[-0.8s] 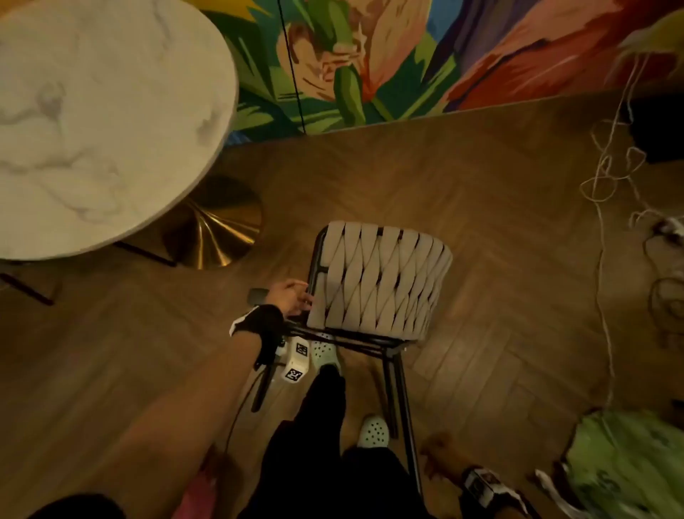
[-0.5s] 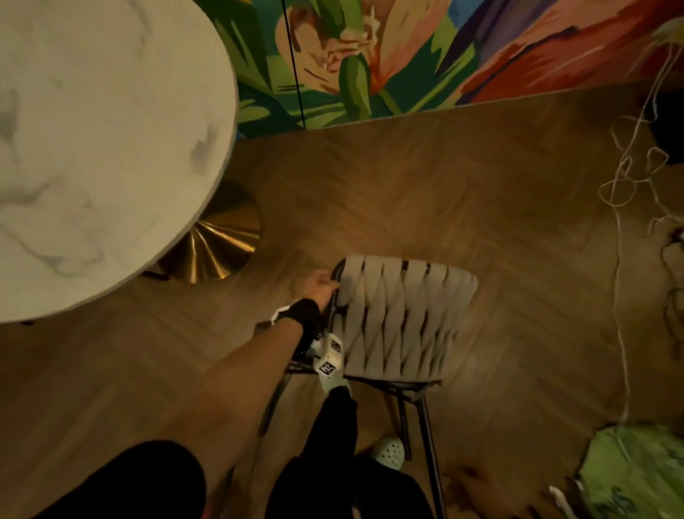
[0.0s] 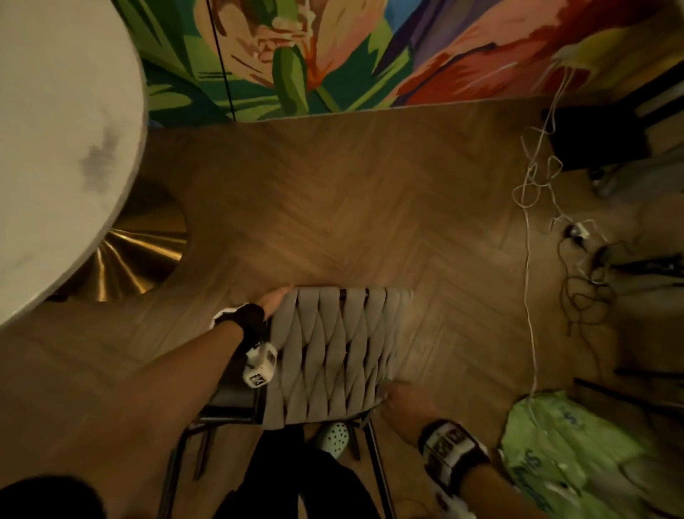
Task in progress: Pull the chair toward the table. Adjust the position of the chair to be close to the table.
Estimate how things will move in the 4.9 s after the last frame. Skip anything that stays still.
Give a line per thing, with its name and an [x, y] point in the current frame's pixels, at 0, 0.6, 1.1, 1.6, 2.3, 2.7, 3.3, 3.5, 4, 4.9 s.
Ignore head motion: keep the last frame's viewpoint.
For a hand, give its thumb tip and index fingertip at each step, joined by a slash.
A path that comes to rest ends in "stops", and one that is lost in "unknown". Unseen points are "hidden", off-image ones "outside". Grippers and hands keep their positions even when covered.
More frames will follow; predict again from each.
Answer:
grey woven-back chair with dark seat: [315, 364] [303, 393] [332, 250] [340, 300] [366, 316] [347, 281] [325, 210] [323, 190] [306, 132] [291, 126]
left hand: [297, 280]/[293, 295] [294, 381]/[292, 359] [301, 348]/[282, 337] [186, 423]/[193, 429] outside [248, 499]/[252, 478] [295, 324]/[301, 327] [300, 301]/[308, 307] [272, 291]/[272, 286] [177, 429]/[189, 433]
right hand: [383, 398]/[378, 398] [358, 354]/[364, 352] [399, 319]/[393, 311] [349, 444]/[348, 419] [439, 389]/[430, 392] [438, 343]/[434, 339] [443, 247]/[435, 245] [436, 231]/[427, 228] [417, 158]/[413, 156] [343, 238]/[336, 218]

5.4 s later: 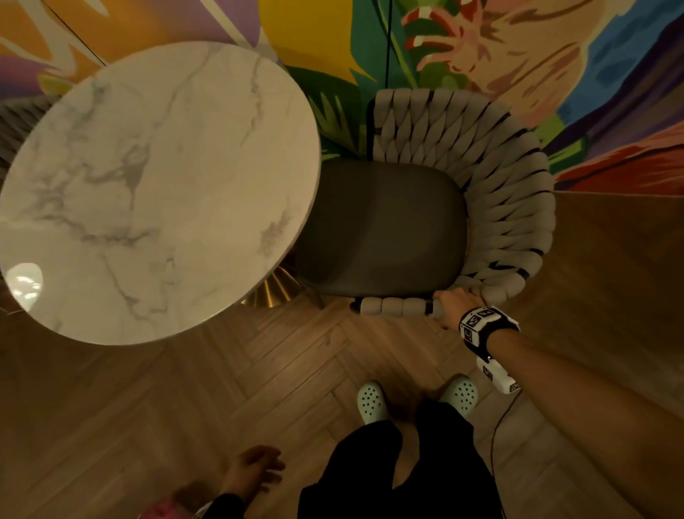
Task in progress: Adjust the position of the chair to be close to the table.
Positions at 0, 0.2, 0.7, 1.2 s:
grey woven-back chair with dark seat: [422, 214] [420, 213] [417, 218] [396, 218]
left hand: [270, 457]/[278, 462] [305, 405]/[311, 400] [386, 317]/[392, 308] [355, 320]/[369, 304]
right hand: [443, 317]/[435, 304] [435, 310]/[430, 292] [517, 267]/[530, 260] [481, 259]/[497, 250]

